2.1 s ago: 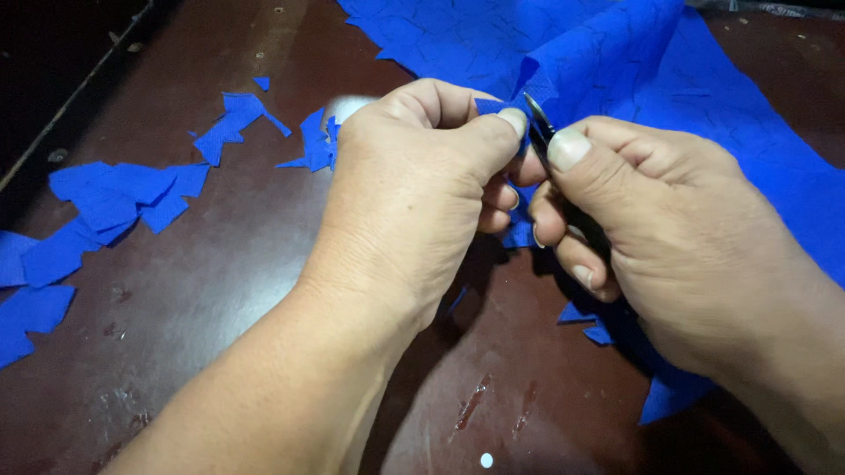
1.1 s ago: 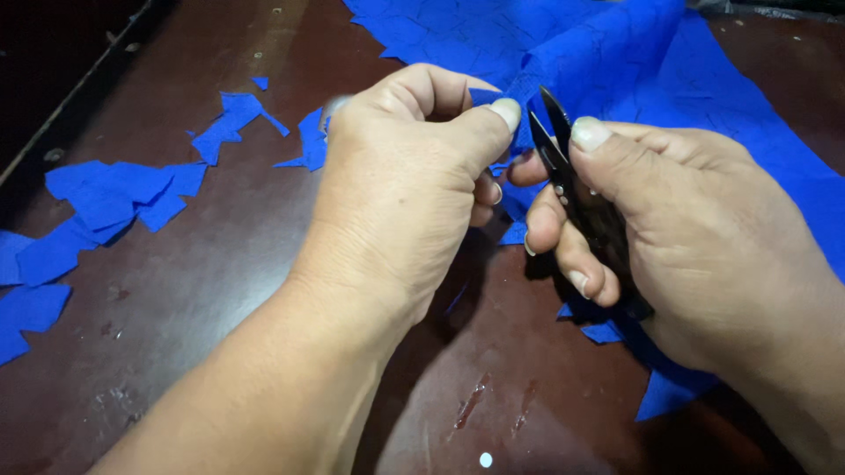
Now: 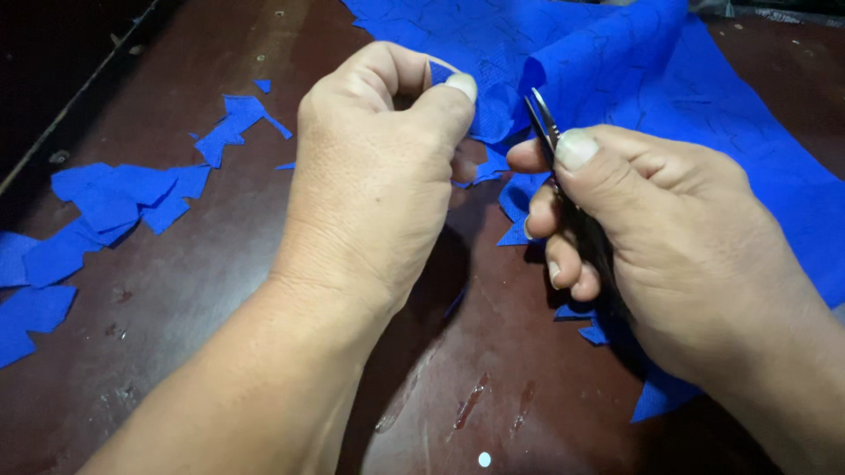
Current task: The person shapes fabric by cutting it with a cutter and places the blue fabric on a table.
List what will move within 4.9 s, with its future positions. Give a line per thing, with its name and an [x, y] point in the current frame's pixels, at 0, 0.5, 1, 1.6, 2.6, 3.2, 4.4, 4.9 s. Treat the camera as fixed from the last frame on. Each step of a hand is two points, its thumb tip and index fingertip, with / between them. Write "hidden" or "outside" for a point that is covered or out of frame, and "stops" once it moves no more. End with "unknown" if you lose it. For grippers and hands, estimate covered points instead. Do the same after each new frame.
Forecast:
black thread snips: [576, 205] [539, 175] [553, 163] [553, 162] [558, 156] [599, 194] [588, 196] [587, 198]
large blue fabric sheet: [636, 92] [645, 91] [651, 93] [653, 94] [648, 98] [649, 99] [651, 105] [649, 109]
left hand: [463, 82]/[459, 105] [476, 104]/[474, 131] [491, 100]/[489, 125] [521, 124]/[519, 140] [537, 127]/[532, 147] [514, 120]/[494, 116] [535, 132]/[516, 142] [542, 136]/[520, 146]
right hand: [562, 139]/[512, 162] [543, 175]/[513, 202] [550, 151]/[533, 217] [552, 150]/[519, 210] [558, 144]/[543, 217] [590, 125]/[545, 169] [578, 144]/[568, 211] [577, 144]/[565, 206]

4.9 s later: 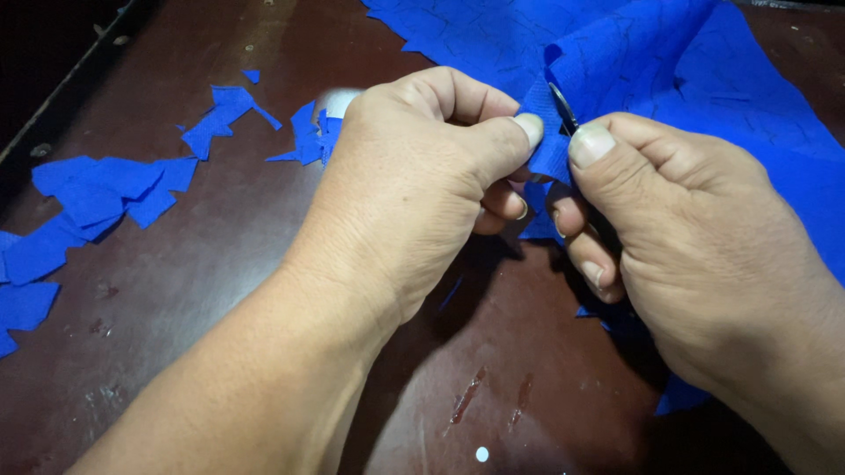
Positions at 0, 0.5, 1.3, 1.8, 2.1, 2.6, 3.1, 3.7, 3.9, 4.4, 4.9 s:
black thread snips: [584, 185] [586, 184] [591, 198] [598, 199] [596, 196] [593, 200] [596, 191] [592, 202] [590, 205] [597, 207] [648, 188]
small blue fabric cutout: hidden hidden [550, 151] [557, 166] [517, 132] [515, 136] [498, 124] [336, 87] [230, 121] [199, 158] [171, 191]
left hand: [537, 120]/[514, 130] [543, 130]/[521, 131] [532, 122]/[514, 126] [544, 140]/[531, 144] [493, 116]/[516, 92] [498, 112]/[518, 97] [471, 107]/[514, 82] [307, 72]/[329, 43] [216, 89]/[228, 72] [220, 159]/[270, 120] [477, 229]/[430, 228]
right hand: [574, 129]/[562, 193] [574, 129]/[567, 191] [582, 129]/[565, 209] [579, 121]/[586, 212] [582, 126]/[537, 170] [579, 128]/[531, 170] [587, 124]/[540, 161] [582, 133]/[532, 170] [578, 136]/[530, 170] [586, 131]/[539, 163] [665, 104]/[600, 133]

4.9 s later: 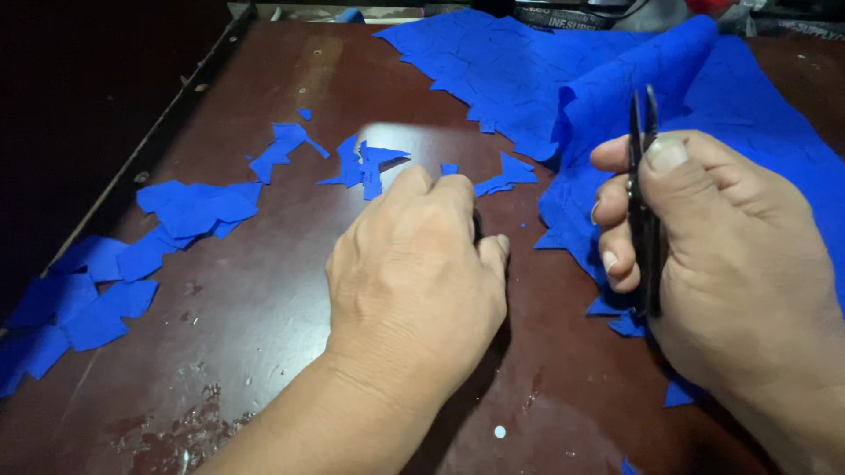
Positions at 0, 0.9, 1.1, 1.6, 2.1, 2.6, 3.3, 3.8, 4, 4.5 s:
black thread snips: [644, 208] [826, 223] outside outside [828, 198] [807, 192] [813, 149] [776, 156] [779, 142] [826, 131]
large blue fabric sheet: [640, 116] [716, 186] [755, 175] [728, 149] [706, 146] [690, 138] [721, 91] [690, 81] [677, 73] [705, 60]
left hand: [499, 244]/[459, 243] [585, 231]/[606, 230] [701, 209]/[631, 209] [746, 156]/[682, 240] [681, 191]/[656, 205] [672, 216]/[652, 213] [652, 150]/[632, 164] [673, 140]/[659, 158] [688, 128]/[665, 137] [704, 121]/[677, 138]
right hand: [653, 141]/[603, 164] outside/[768, 167] [840, 234]/[823, 213] outside/[815, 196] [808, 163]/[795, 165] [794, 167]/[769, 175] [807, 65]/[800, 101] [761, 101]/[738, 111] [766, 91]/[744, 103] [828, 80]/[805, 85]

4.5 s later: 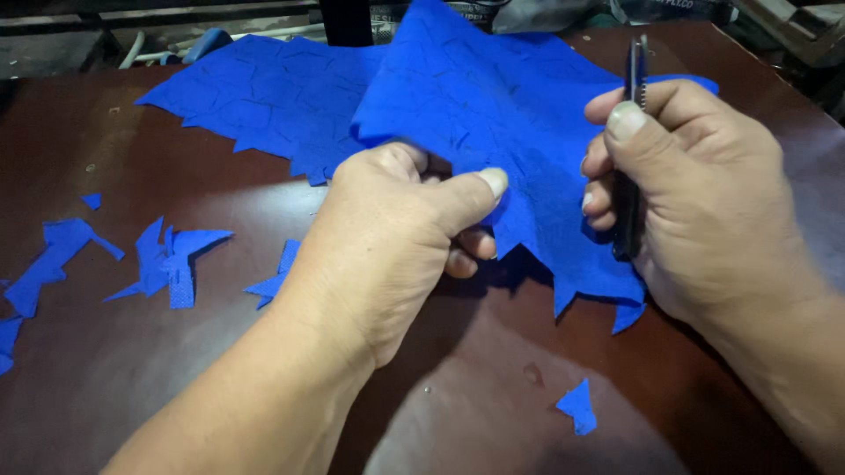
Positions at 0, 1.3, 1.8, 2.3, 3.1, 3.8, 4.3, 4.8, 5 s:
black thread snips: [629, 158] [655, 170] [619, 153] [646, 266] [599, 316] [618, 316] [604, 315] [602, 309] [604, 307]
large blue fabric sheet: [469, 119] [479, 140] [467, 154] [476, 160] [494, 165] [482, 160] [485, 176] [481, 167] [477, 154]
left hand: [502, 174]/[479, 197] [481, 188]/[444, 199] [455, 206]/[453, 175] [477, 173]/[460, 184] [510, 168]/[462, 212] [514, 184]/[486, 201] [504, 195]/[519, 202] [512, 198]/[494, 219] [515, 196]/[497, 214]
right hand: [616, 107]/[602, 110] [655, 107]/[643, 112] [590, 142]/[590, 136] [644, 205]/[583, 204] [587, 229]/[534, 271] [603, 230]/[547, 270] [577, 228]/[519, 276] [577, 228]/[527, 271] [579, 226]/[528, 272]

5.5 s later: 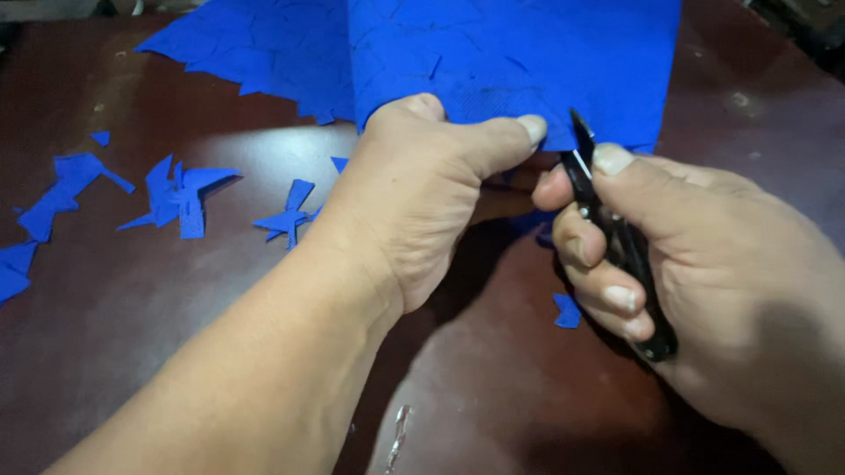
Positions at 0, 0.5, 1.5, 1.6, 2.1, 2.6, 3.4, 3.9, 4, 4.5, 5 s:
black thread snips: [613, 235] [613, 236] [607, 239] [606, 238] [603, 234] [603, 234] [599, 236] [599, 230] stops
large blue fabric sheet: [482, 66] [477, 73] [476, 76] [474, 76] [472, 79] [471, 83] [471, 82] [470, 77] [468, 73] [461, 38] [467, 36]
left hand: [542, 124]/[488, 124] [533, 120]/[485, 124] [526, 128]/[480, 124] [528, 126]/[475, 121] [528, 131]/[500, 137] [526, 127]/[509, 125] [527, 117]/[518, 138] [527, 103]/[517, 148] [523, 100]/[492, 119] [519, 87]/[475, 121] [524, 94]/[484, 129]
right hand: [596, 154]/[547, 197] [597, 151]/[543, 198] [582, 160]/[546, 202] [582, 162]/[547, 202] [581, 154]/[544, 196] [582, 156]/[537, 196] [573, 155]/[535, 197] [572, 151]/[537, 190] [573, 144]/[538, 187] [565, 147]/[536, 187] [573, 142]/[534, 187]

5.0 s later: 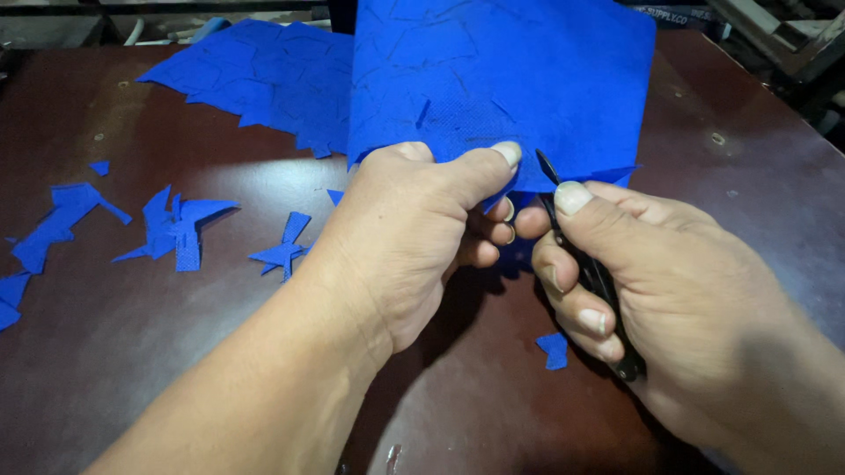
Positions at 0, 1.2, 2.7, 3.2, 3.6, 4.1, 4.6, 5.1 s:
black thread snips: [586, 267] [578, 258] [576, 173] [584, 236] [635, 190] [590, 222] [582, 205] [573, 198]
large blue fabric sheet: [462, 92] [468, 103] [451, 108] [479, 119] [468, 128] [436, 124] [418, 125] [422, 114]
left hand: [515, 146]/[478, 175] [518, 170]/[484, 189] [512, 181]/[499, 190] [487, 153]/[482, 167] [483, 165]/[484, 166] [419, 129]/[418, 157] [435, 170]/[418, 168] [445, 175]/[436, 170]
right hand: [562, 189]/[525, 229] [547, 186]/[544, 250] [562, 117]/[529, 143] [557, 166]/[523, 204] [608, 115]/[551, 153] [530, 161]/[497, 225] [524, 156]/[499, 223] [513, 147]/[485, 219]

